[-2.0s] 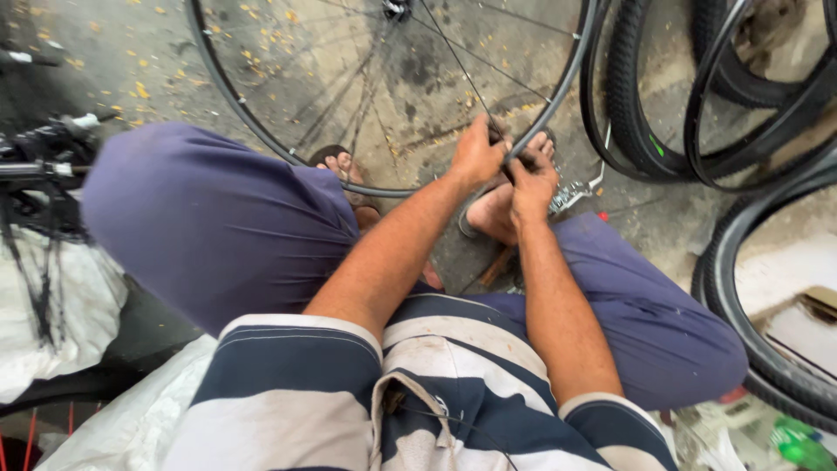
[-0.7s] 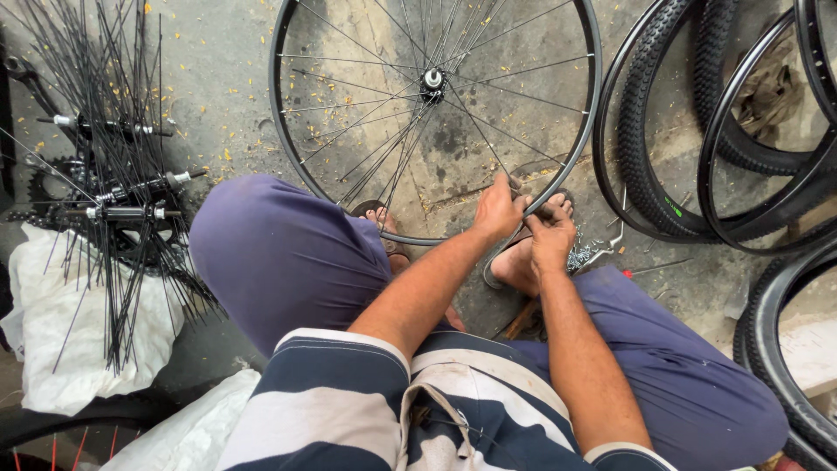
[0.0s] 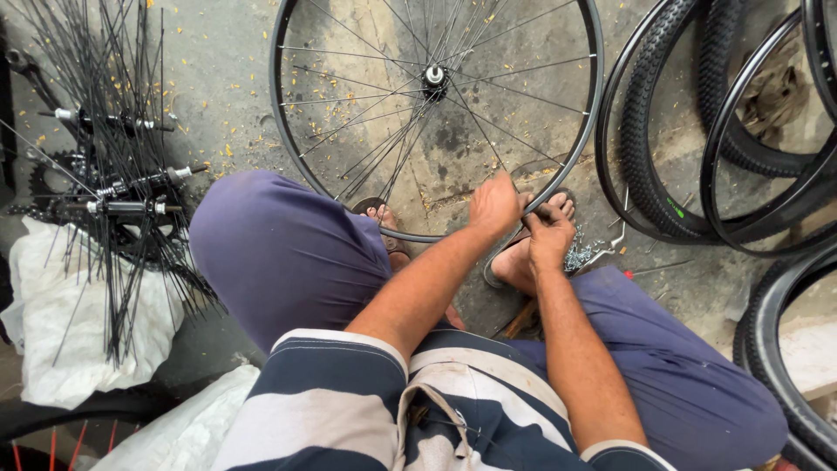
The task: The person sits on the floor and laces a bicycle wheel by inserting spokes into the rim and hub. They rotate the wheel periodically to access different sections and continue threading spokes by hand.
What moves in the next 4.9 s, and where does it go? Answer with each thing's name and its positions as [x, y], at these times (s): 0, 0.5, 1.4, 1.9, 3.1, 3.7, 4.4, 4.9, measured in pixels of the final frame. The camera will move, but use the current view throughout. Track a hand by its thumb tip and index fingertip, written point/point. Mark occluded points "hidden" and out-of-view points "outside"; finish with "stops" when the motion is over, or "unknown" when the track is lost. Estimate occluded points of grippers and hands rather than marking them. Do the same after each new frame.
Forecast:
black spoked bicycle wheel without tire: [434, 79] [441, 75] [439, 73] [439, 69] [440, 23] stops
left hand: [526, 197]/[504, 190] [530, 196]/[527, 196] [532, 179]/[535, 174] [398, 136]/[393, 124] [428, 102]/[416, 101] [425, 106]/[412, 102] [424, 109]/[415, 108] [427, 98]/[413, 92]
right hand: [527, 212]/[532, 204] [533, 208]/[542, 199] [545, 193]/[548, 192] [448, 114]/[453, 101] [445, 47]/[446, 60] outside [459, 55]/[465, 56] [443, 41]/[425, 52]

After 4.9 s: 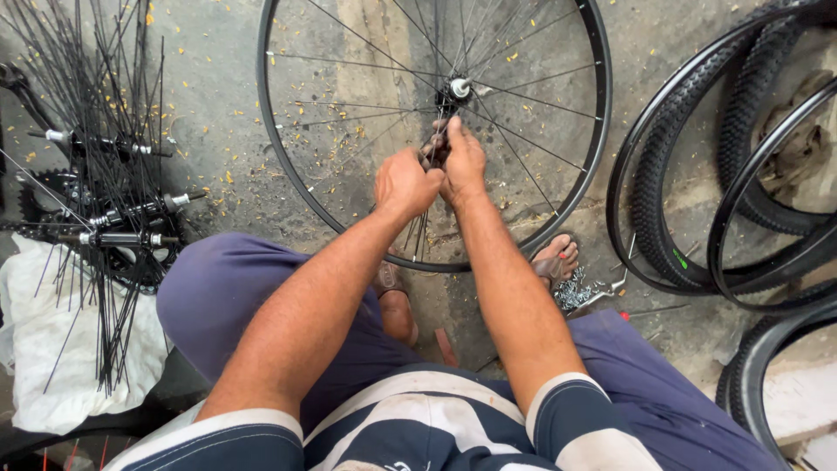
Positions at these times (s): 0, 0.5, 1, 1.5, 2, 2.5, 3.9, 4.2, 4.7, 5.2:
black spoked bicycle wheel without tire: [450, 96] [448, 109] [452, 114] [449, 131] [468, 136] [471, 148] [431, 151] [429, 151] [434, 155] [436, 153]
left hand: [435, 173]/[421, 161] [422, 190]/[408, 177] [478, 219]/[462, 206] [475, 240]/[480, 218] [487, 264]/[480, 255] [504, 258]/[495, 247] [510, 241]/[502, 232] [518, 241]/[509, 234] [522, 241]/[515, 236] [525, 239]/[519, 238]
right hand: [457, 111]/[437, 118] [441, 247]/[444, 236] [477, 248]/[478, 241] [698, 358]/[724, 320] [664, 350]/[679, 329] [693, 345]/[698, 334] [574, 302]/[580, 300] [529, 279]/[530, 272] [524, 257]/[529, 250] [530, 255]/[533, 250]

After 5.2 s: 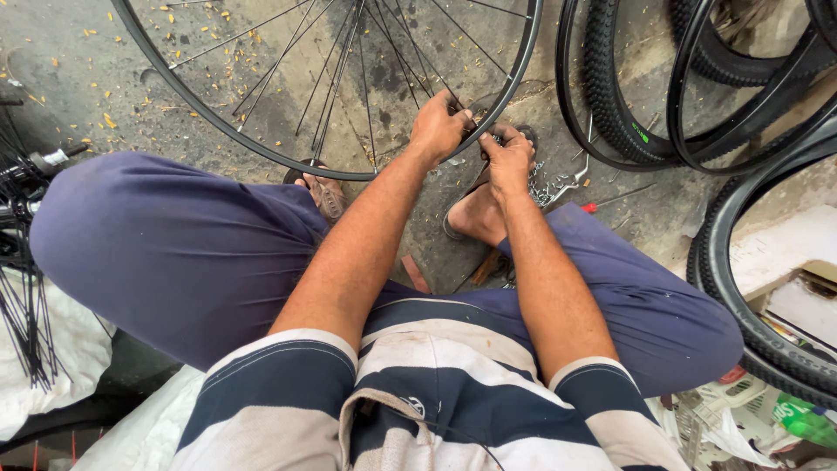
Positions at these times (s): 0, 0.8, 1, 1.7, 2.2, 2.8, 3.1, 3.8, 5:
black spoked bicycle wheel without tire: [345, 20] outside outside outside outside outside outside outside [357, 42]
left hand: [469, 112]/[463, 113] [477, 112]/[458, 122] [481, 119]/[471, 125] [480, 108]/[458, 122] [485, 111]/[470, 124] [481, 109]/[461, 123] [482, 109]/[462, 123] [439, 119]/[420, 96] [468, 119]/[457, 111]
right hand: [476, 128]/[479, 123] [472, 132]/[480, 123] [472, 131]/[478, 121] [481, 129]/[487, 118] [492, 132]/[497, 126] [485, 130]/[482, 125] [480, 132]/[478, 126] [483, 127]/[482, 123] [473, 148]/[477, 141]

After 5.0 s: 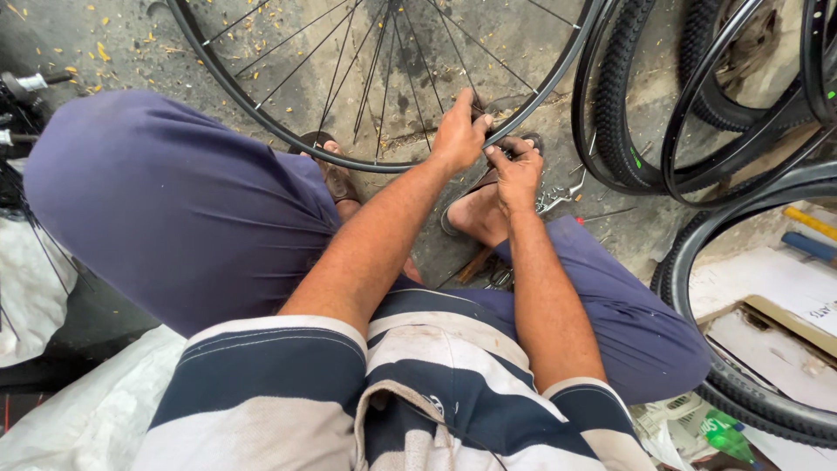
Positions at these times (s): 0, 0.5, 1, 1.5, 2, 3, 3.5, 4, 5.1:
black spoked bicycle wheel without tire: [390, 20] [391, 23] [385, 13] outside outside outside outside outside hidden
right hand: [487, 147]/[492, 141] [490, 147]/[492, 143] [489, 145]/[492, 140] [489, 135]/[496, 130] [479, 132]/[486, 123] [477, 134]/[498, 113] [476, 139]/[487, 113] [479, 138]/[487, 112] [646, 147]/[611, 164]

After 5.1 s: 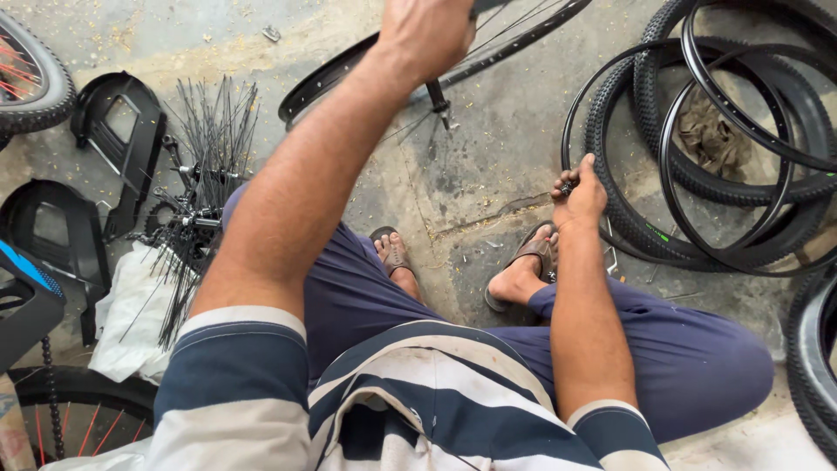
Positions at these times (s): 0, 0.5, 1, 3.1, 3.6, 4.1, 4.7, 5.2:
black spoked bicycle wheel without tire: hidden hidden [456, 73] [483, 139] [447, 91] [432, 98] [435, 116] [433, 108]
right hand: [592, 154]/[576, 174] [500, 154]/[505, 148] [454, 131]/[454, 121] [512, 137]/[529, 138] [477, 120]/[497, 127] [478, 158]/[492, 169] [440, 184]/[454, 199] [461, 101]/[457, 94]

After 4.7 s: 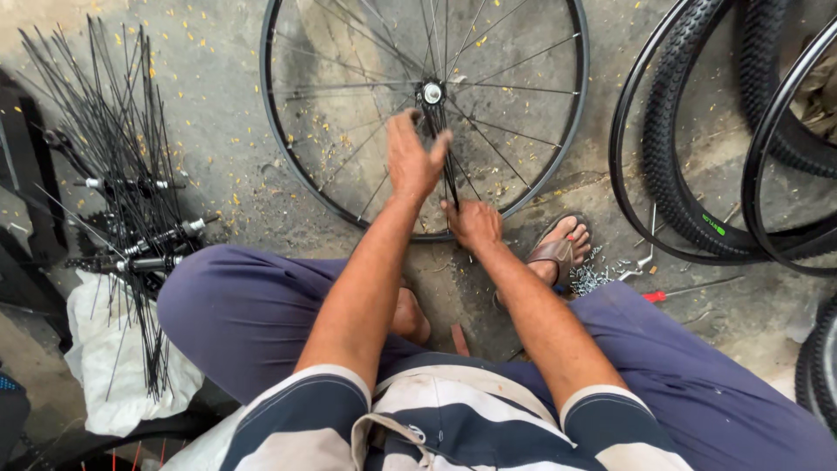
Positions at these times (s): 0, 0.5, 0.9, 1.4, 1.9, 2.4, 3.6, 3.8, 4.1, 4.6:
black spoked bicycle wheel without tire: [429, 92] [425, 93] [426, 90] [428, 89] [428, 88] [425, 89] [435, 93] [436, 91] [437, 93] [434, 142]
left hand: [441, 132]/[413, 107] [437, 152]/[414, 125] [431, 139]/[422, 127] [434, 133]/[429, 133] [437, 131]/[434, 139] [421, 136]/[415, 135] [475, 169]/[463, 169] [476, 174]/[457, 171] [483, 173]/[459, 160] [477, 177]/[464, 173]
right hand: [440, 204]/[458, 212] [469, 103]/[461, 88] [459, 89]/[468, 89] [435, 125]/[446, 127] [471, 123]/[474, 92] [457, 177]/[465, 179] [486, 201]/[494, 201] [514, 188]/[524, 193] [521, 192]/[534, 189] [529, 197]/[533, 212]

